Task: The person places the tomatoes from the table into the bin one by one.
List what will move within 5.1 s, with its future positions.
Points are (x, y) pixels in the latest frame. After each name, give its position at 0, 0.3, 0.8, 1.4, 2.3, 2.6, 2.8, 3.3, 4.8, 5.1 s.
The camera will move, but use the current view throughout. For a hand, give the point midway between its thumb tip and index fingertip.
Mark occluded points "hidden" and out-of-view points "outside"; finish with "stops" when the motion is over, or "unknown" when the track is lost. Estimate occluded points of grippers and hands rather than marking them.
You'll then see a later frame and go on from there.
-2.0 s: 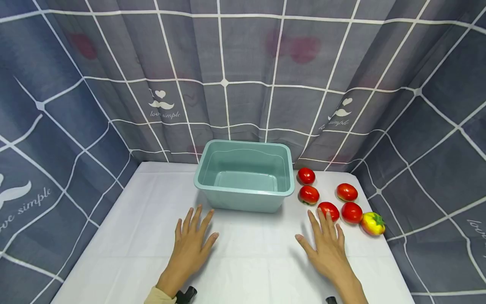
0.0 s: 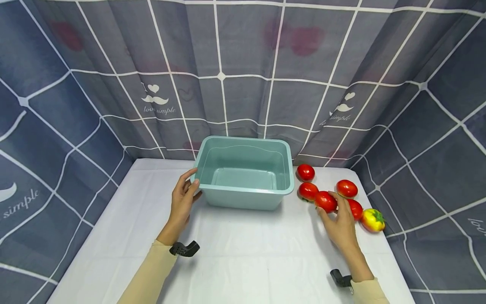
red tomato with yellow-green top: (326, 202) (320, 192) (307, 171) (270, 158) (246, 157) (249, 187) stops
red tomato with yellow-green top: (308, 192) (308, 192) (308, 192) (308, 192) (308, 192) (308, 192) (308, 192) (308, 192) (310, 187) (312, 179)
right hand: (324, 202) (320, 191) (308, 170) (268, 158) (241, 156) (243, 153) (254, 151) (309, 172) (314, 187) (316, 179)

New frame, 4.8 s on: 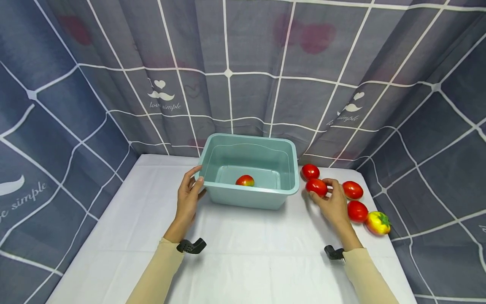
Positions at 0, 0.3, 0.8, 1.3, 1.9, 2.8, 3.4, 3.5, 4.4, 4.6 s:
red tomato with yellow-green top: (316, 188) (319, 180) (309, 166) (282, 158) (259, 159) (263, 179) stops
right hand: (319, 188) (322, 180) (312, 166) (286, 158) (263, 158) (272, 151) (313, 163) (314, 166) (311, 172) (311, 170)

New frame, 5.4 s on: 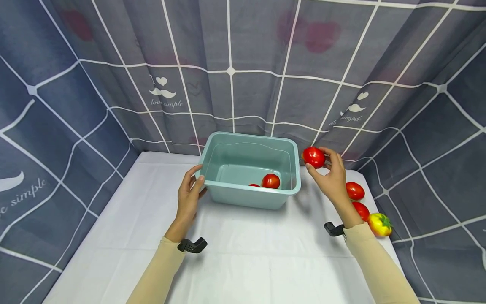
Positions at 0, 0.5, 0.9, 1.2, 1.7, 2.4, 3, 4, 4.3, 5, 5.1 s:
red tomato with yellow-green top: (314, 157) (288, 151) (271, 168) (227, 166) stops
red tomato with yellow-green top: (361, 211) (361, 211) (361, 211) (361, 211) (361, 211) (361, 211) (356, 212) (349, 203) (339, 192) (309, 167) (303, 164)
right hand: (314, 157) (288, 151) (271, 151) (268, 151) (289, 156) (352, 199) (357, 215) (350, 205) (341, 194) (312, 169) (306, 166)

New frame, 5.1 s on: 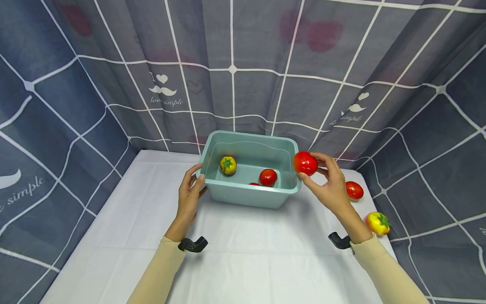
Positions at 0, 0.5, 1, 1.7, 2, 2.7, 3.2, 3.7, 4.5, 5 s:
red tomato with yellow-green top: (305, 164) (279, 159) (267, 158) (235, 181) stops
red tomato with yellow-green top: (354, 191) (354, 191) (354, 191) (354, 191) (354, 191) (354, 191) (353, 189) (351, 187) (328, 170) (314, 156)
right hand: (307, 165) (277, 161) (263, 159) (270, 160) (283, 163) (351, 179) (353, 187) (351, 185) (328, 167) (312, 153)

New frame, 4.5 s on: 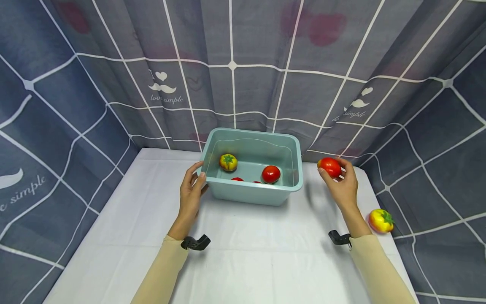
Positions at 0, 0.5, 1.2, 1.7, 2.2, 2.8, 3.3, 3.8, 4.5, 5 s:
red tomato with yellow-green top: (330, 168) (315, 154) (280, 148) (262, 152) (254, 153) (243, 167) stops
right hand: (330, 164) (314, 151) (275, 146) (257, 151) (248, 152) (252, 152) (293, 157) (378, 201) (384, 220) (382, 217)

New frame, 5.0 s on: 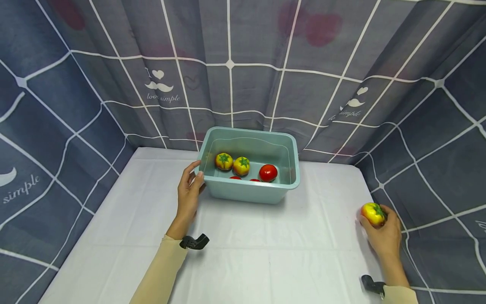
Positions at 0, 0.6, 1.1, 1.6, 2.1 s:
yellow-red tomato with green stem: (374, 215) (347, 191) (328, 175) (315, 160) (293, 152)
right hand: (377, 214) (348, 192) (328, 174) (314, 160) (292, 153)

